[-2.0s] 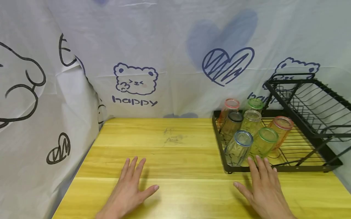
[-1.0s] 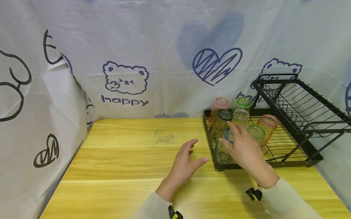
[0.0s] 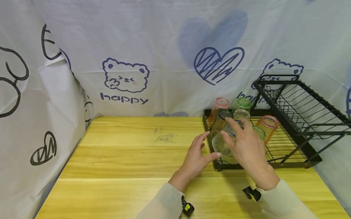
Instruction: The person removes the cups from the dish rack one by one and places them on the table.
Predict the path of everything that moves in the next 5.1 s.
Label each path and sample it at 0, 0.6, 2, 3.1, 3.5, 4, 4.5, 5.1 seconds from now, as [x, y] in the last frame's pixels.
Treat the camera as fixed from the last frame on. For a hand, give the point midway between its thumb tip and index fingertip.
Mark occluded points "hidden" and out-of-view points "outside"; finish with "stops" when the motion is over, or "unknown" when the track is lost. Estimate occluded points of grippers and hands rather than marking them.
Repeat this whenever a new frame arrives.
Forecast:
clear blue glass cup: [226, 139] [210, 134] [170, 148] [139, 140] [116, 138] [112, 139] stops
left hand: [212, 140] [197, 135] [161, 144] [137, 134] [118, 126] [115, 126] stops
right hand: [220, 124] [217, 122] [184, 134] [194, 139] [207, 150] [206, 156] stops

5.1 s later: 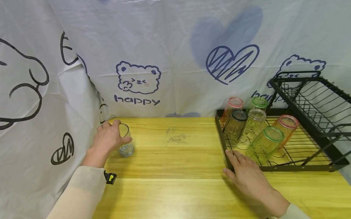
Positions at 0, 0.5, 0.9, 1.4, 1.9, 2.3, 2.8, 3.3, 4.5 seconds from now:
smoky gray glass cup: [235, 125] [235, 125] [235, 125] [233, 126] [232, 126] [233, 125] [235, 124] [238, 120] [222, 130]
left hand: [127, 129] [128, 128] [128, 129] [130, 130] [129, 130] [129, 129] [128, 128] [134, 119] [199, 123]
right hand: [221, 156] [231, 123] [229, 112] [226, 113] [225, 114] [227, 113] [232, 109] [240, 105] [229, 117]

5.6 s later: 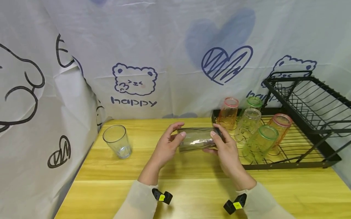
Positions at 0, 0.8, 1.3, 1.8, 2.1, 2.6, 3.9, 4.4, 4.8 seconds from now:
smoky gray glass cup: [197, 139] [190, 141] [188, 143] [185, 143] [179, 143] [155, 137] [146, 139] stops
left hand: [183, 127] [182, 135] [181, 136] [180, 136] [176, 135] [156, 128] [151, 131] stops
right hand: [209, 127] [201, 133] [199, 135] [199, 138] [203, 138] [217, 148] [218, 159] stops

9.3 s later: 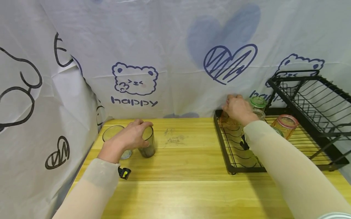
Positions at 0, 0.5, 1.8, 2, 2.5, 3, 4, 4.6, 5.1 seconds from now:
pink-orange glass cup: [230, 114] [231, 113] [225, 112] [222, 113] [213, 125] [207, 134] [202, 142] stops
left hand: [151, 132] [151, 132] [157, 127] [162, 126] [180, 130] [185, 133] [188, 137] [191, 137] [191, 136]
right hand: [221, 106] [224, 99] [220, 97] [217, 100] [213, 111] [209, 121] [210, 128] [213, 131] [212, 133]

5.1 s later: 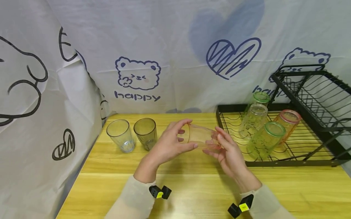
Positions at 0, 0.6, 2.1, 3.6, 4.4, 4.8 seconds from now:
pink-orange glass cup: [203, 136] [198, 135] [176, 133] stops
left hand: [193, 131] [193, 128] [179, 126] [175, 125] stops
right hand: [213, 128] [214, 133] [222, 154] stops

